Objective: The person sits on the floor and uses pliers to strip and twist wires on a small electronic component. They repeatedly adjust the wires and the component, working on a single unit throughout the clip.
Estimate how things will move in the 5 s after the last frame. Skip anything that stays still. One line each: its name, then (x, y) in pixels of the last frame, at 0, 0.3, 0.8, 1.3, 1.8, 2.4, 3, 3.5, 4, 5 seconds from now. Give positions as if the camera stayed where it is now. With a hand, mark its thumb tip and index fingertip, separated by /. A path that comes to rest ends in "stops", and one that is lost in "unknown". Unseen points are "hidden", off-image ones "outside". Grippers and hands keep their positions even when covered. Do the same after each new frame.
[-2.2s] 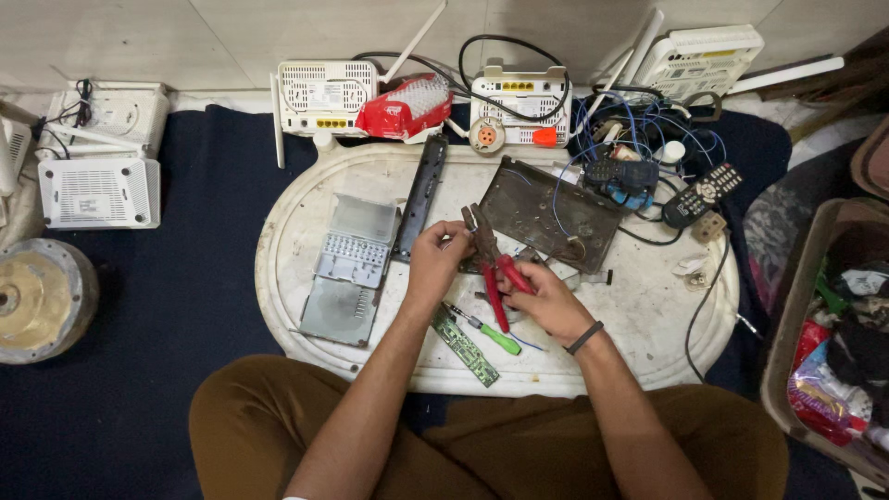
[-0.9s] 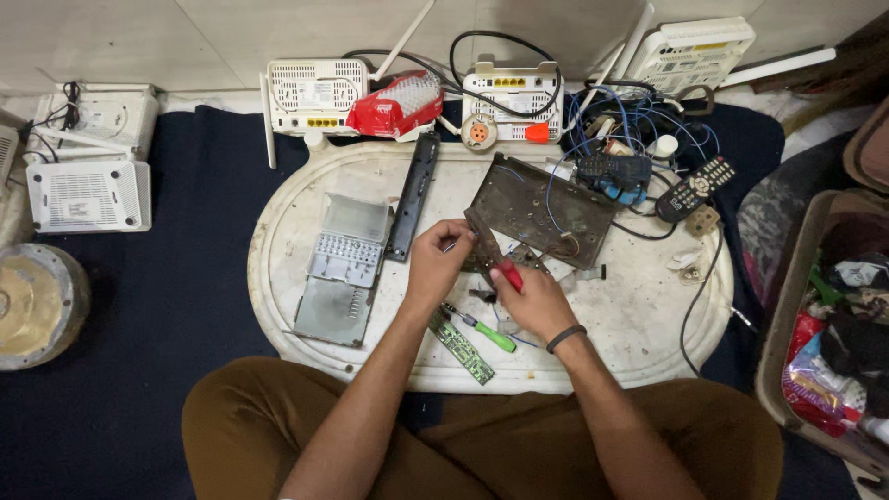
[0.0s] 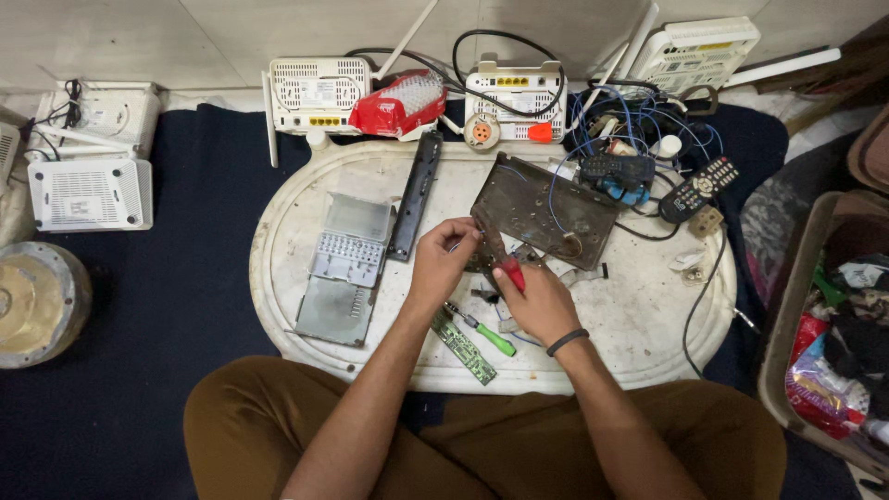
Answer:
right hand: (496, 273)/(513, 287) (497, 272)/(509, 287) (500, 272)/(507, 272) (501, 272)/(511, 268) (499, 268)/(508, 270) (500, 269)/(506, 267) stops

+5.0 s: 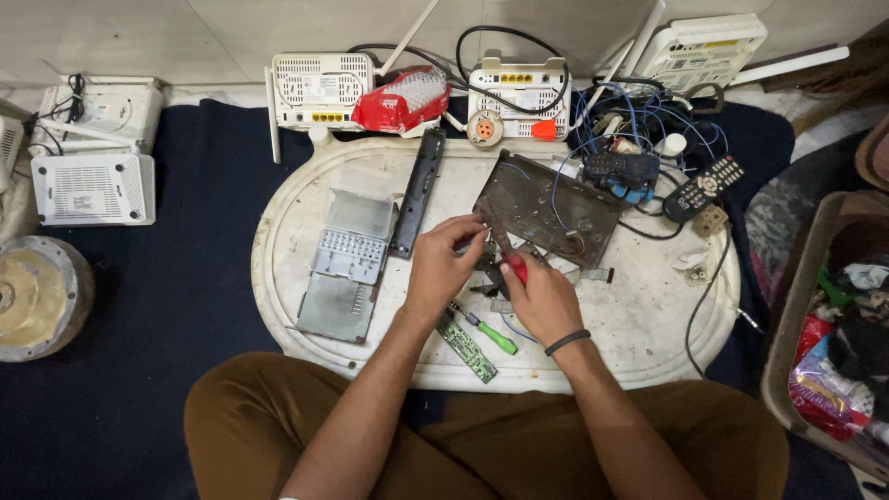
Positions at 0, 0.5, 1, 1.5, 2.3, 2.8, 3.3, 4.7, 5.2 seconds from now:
red-handled pliers: (510, 254) (510, 255) (510, 256) (514, 259) (509, 258) (511, 257) (519, 261) (507, 292) (507, 292)
short blue wire: (483, 231) (484, 232) (485, 232) (489, 240) (487, 241) (489, 238) (474, 227) (495, 256) (506, 257)
left hand: (481, 235)/(480, 226) (482, 238)/(483, 227) (484, 239)/(483, 231) (484, 238)/(483, 234) (482, 242)/(483, 232) (482, 239)/(483, 229) (474, 227)/(473, 220) (489, 255)/(493, 258) (504, 260)/(503, 258)

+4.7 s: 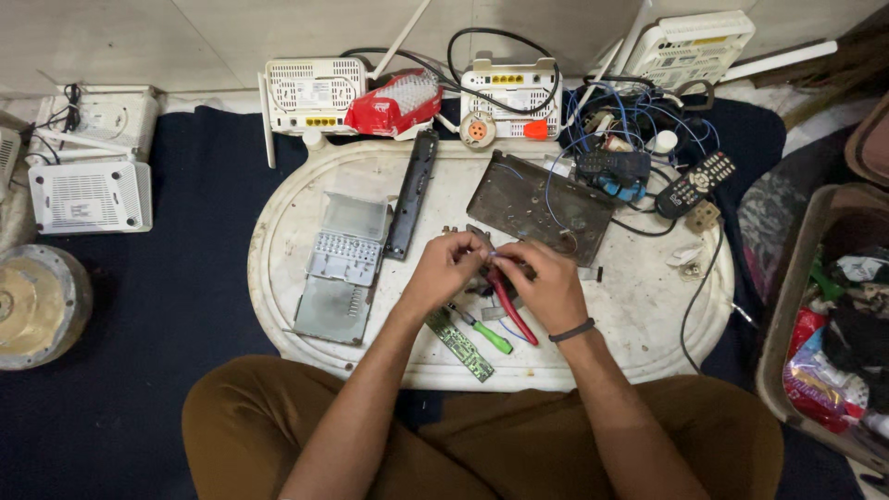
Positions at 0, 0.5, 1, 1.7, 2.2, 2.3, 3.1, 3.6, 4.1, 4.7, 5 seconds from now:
short blue wire: (490, 256) (501, 256) (507, 252) (497, 256) (496, 257) (495, 258) (419, 216) (469, 226) (474, 250) (482, 257) (498, 257)
left hand: (484, 255)/(488, 258) (499, 259)/(498, 257) (500, 255)/(499, 249) (490, 255)/(487, 253) (490, 257)/(485, 255) (489, 259)/(486, 256) (427, 214)/(415, 215) (468, 221)/(468, 217) (470, 225)/(463, 217) (476, 235)/(478, 235) (478, 251)/(487, 264)
right hand: (499, 262)/(501, 251) (507, 262)/(506, 258) (517, 252)/(515, 263) (501, 265)/(500, 263) (495, 266)/(496, 266) (495, 269)/(496, 266) (470, 305)/(476, 304) (500, 252)/(503, 232) (484, 266)/(489, 263) (489, 266)/(493, 261) (517, 255)/(517, 252)

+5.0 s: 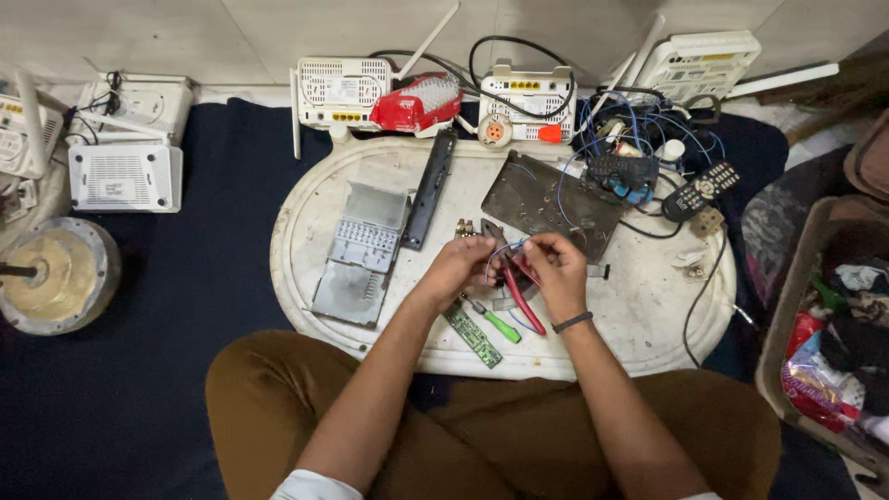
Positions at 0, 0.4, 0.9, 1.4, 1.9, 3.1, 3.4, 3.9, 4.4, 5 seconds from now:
short blue wire: (511, 247) (522, 255) (546, 249) (536, 249) (528, 250) (516, 247) (511, 250) (513, 247) (507, 253) (504, 254)
small black component with blue lead: (464, 293) (464, 293) (464, 293) (458, 281) (470, 272) (491, 251) (497, 248) (500, 245) (480, 248) (468, 243)
left hand: (492, 240)/(500, 254) (502, 270)/(510, 267) (470, 265)/(472, 254) (447, 288)/(452, 270) (467, 282)/(472, 262) (483, 248)/(489, 257) (487, 250)/(494, 252) (490, 249)/(500, 243) (491, 264)/(485, 254) (497, 251)/(483, 247)
right hand: (529, 246)/(530, 244) (549, 242)/(547, 240) (554, 239)/(553, 234) (547, 238)/(539, 233) (543, 234)/(535, 234) (528, 242)/(522, 242) (515, 248)/(510, 248) (519, 245)/(513, 247) (510, 252)/(506, 259) (505, 254)/(501, 256)

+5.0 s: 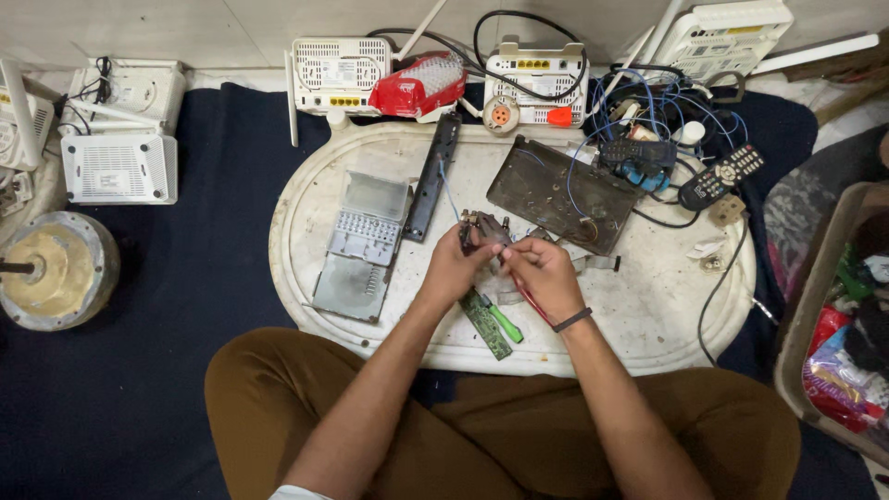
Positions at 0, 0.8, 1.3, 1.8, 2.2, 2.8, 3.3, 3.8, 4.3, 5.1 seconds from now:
short blue wire: (506, 251) (504, 251) (507, 255) (505, 246) (509, 253) (504, 251) (507, 254) (528, 252) (528, 250) (517, 247)
left hand: (498, 248)/(484, 244) (499, 252)/(475, 251) (500, 255)/(478, 253) (487, 234)/(464, 243) (504, 252)/(477, 249) (486, 236)/(469, 239) (501, 250)/(480, 244) (510, 259)/(494, 258) (498, 251)/(480, 249) (498, 256)/(481, 250)
right hand: (506, 252)/(502, 254) (508, 259)/(507, 250) (507, 259)/(518, 259) (516, 250)/(529, 252) (508, 257)/(521, 256) (513, 253)/(523, 253) (508, 257)/(519, 254) (544, 233)/(544, 231) (552, 228)/(553, 228) (519, 250)/(518, 226)

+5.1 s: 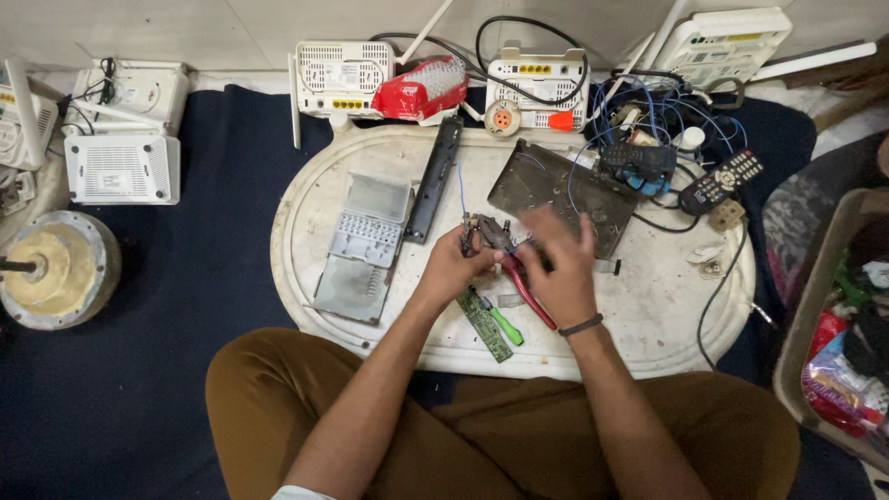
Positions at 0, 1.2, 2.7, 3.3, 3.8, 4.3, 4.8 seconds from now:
small black component with blue lead: (468, 242) (504, 241) (511, 250) stops
left hand: (499, 255)/(482, 249) (502, 250)/(513, 237) stops
right hand: (520, 249)/(519, 224) (517, 249)/(519, 246) stops

